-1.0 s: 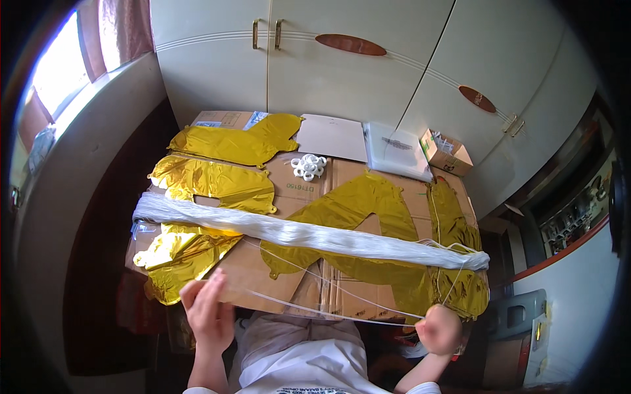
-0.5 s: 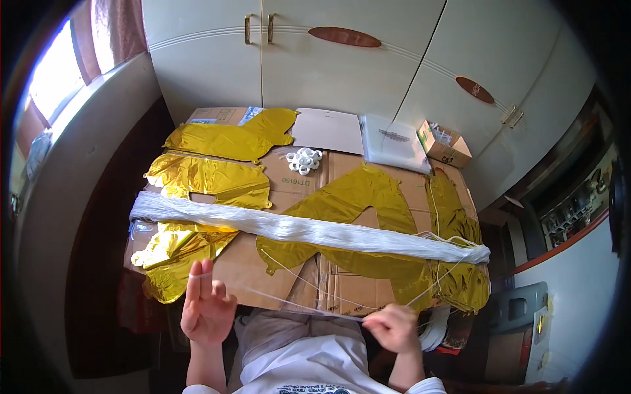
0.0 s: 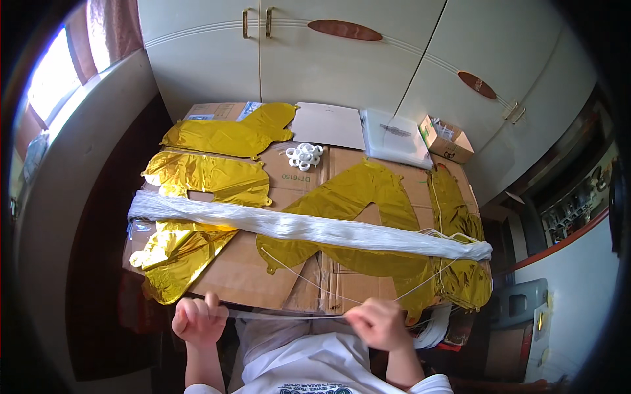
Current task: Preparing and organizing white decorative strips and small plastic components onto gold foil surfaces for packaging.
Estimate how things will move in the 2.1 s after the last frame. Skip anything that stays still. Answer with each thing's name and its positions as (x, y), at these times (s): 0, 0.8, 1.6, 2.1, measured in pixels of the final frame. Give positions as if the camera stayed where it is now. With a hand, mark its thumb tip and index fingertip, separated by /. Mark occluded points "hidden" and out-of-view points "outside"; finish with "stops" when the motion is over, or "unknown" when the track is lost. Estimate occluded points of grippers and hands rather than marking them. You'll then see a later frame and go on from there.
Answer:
thin white ribbon strip: (291, 317) (288, 351) (280, 333) (304, 329)
left hand: (180, 317)/(193, 321) (261, 315)/(262, 311) (279, 341)/(291, 342) (298, 330)/(301, 325)
right hand: (350, 316)/(353, 318) (326, 382)/(318, 382) (313, 346)/(312, 343) (307, 359)/(311, 356)

